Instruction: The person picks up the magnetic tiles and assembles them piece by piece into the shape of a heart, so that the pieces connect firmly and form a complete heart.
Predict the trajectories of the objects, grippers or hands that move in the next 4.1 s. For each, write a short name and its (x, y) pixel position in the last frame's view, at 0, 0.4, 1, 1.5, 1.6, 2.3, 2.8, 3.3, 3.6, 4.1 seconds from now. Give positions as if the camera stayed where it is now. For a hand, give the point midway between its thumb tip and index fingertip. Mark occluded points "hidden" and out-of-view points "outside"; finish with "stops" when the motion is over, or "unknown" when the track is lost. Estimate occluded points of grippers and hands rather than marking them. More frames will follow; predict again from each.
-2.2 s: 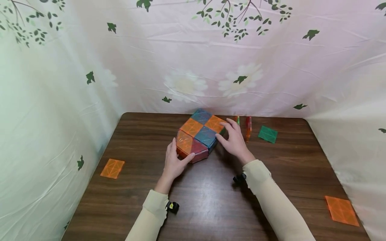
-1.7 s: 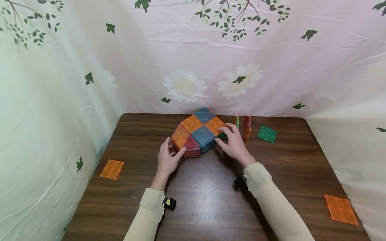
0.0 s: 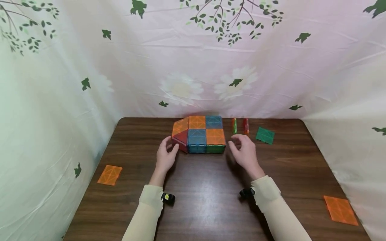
green and orange trapezoid tile piece: (235, 126) (235, 126) (235, 130) (238, 143) (238, 147) (240, 158) (239, 157) (238, 166) (229, 167) (219, 169)
orange square magnetic tile: (110, 175) (110, 175) (110, 175) (110, 175) (110, 175) (116, 174) (129, 172) (145, 170) (160, 164) (178, 160)
left hand: (176, 141) (170, 147) (160, 155) (147, 160) (140, 161) (120, 171) (132, 170) (148, 166) (166, 162) (179, 161)
right hand: (233, 141) (240, 139) (242, 143) (248, 159) (249, 162) (251, 168) (250, 168) (251, 172) (242, 173) (232, 174)

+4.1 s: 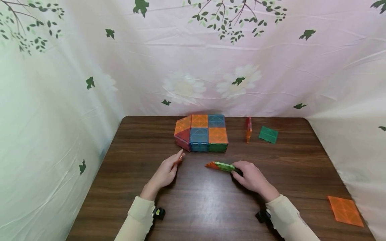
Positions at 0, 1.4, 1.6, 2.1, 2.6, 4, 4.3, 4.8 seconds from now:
green and orange trapezoid tile piece: (221, 167) (211, 164) stops
red and orange trapezoid tile piece: (249, 129) (249, 129) (249, 129) (249, 129) (249, 129) (248, 136) (249, 143) (243, 160)
orange square magnetic tile: (180, 158) (194, 169) stops
left hand: (182, 158) (202, 172) stops
right hand: (235, 172) (222, 171) (221, 169) (223, 167) (239, 157) (261, 137) (263, 145) (259, 162)

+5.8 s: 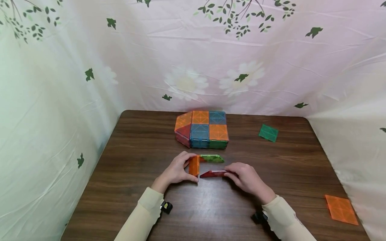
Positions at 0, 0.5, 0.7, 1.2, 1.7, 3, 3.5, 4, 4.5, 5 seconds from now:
green square magnetic tile: (268, 133) (268, 133) (268, 133) (268, 133) (268, 133) (267, 133) (260, 138) (234, 161) (227, 166) (224, 167)
right hand: (227, 175) (217, 176) (216, 176) (217, 176) (217, 179) (268, 131) (261, 136) (237, 160) (229, 167) (229, 167)

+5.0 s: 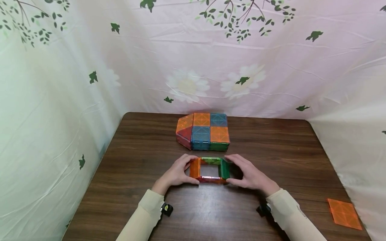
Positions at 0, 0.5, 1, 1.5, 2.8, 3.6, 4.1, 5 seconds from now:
orange square magnetic tile: (345, 214) (345, 214) (333, 205) (335, 207) (221, 165) (209, 167) stops
right hand: (230, 169) (284, 169) (335, 194) (343, 205) (219, 166) (205, 168) (205, 167) (225, 167)

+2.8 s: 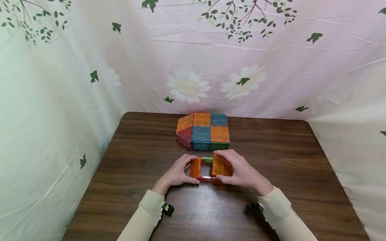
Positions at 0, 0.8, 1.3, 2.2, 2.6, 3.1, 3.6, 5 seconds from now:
green and orange trapezoid tile piece: (207, 161) hidden hidden hidden hidden (210, 156) (209, 160) (210, 150)
orange square magnetic tile: (195, 168) (195, 168) (195, 168) (195, 166) (194, 166) (194, 164) (195, 164) (194, 154)
green square magnetic tile: hidden hidden hidden (225, 168) (224, 167) (225, 165) (223, 165) (224, 154)
orange square magnetic tile: (222, 166) (210, 168) (209, 167) (210, 169) (210, 169) (209, 170) (209, 174) (209, 164)
left hand: (202, 171) (203, 171) (202, 171) (202, 167) (203, 166) (202, 166) (199, 163) (197, 154)
right hand: (219, 166) (205, 168) (206, 168) (226, 167) (224, 167) (224, 165) (225, 166) (230, 148)

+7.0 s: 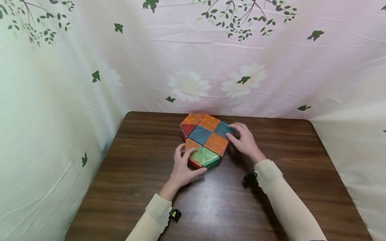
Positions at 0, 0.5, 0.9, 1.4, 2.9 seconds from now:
multicolored magnetic tile box structure: (207, 133) (214, 138) (213, 142) (213, 142) hidden
green and orange trapezoid tile piece: (201, 154) (191, 148) (187, 139) (186, 136) hidden
green square magnetic tile: (212, 164) (197, 165) (185, 157) (186, 154) hidden
orange square magnetic tile: (195, 163) (184, 156) hidden hidden hidden
left hand: (203, 159) (188, 155) (184, 148) (196, 151) unknown
right hand: (231, 132) (237, 147) (231, 160) (231, 133) unknown

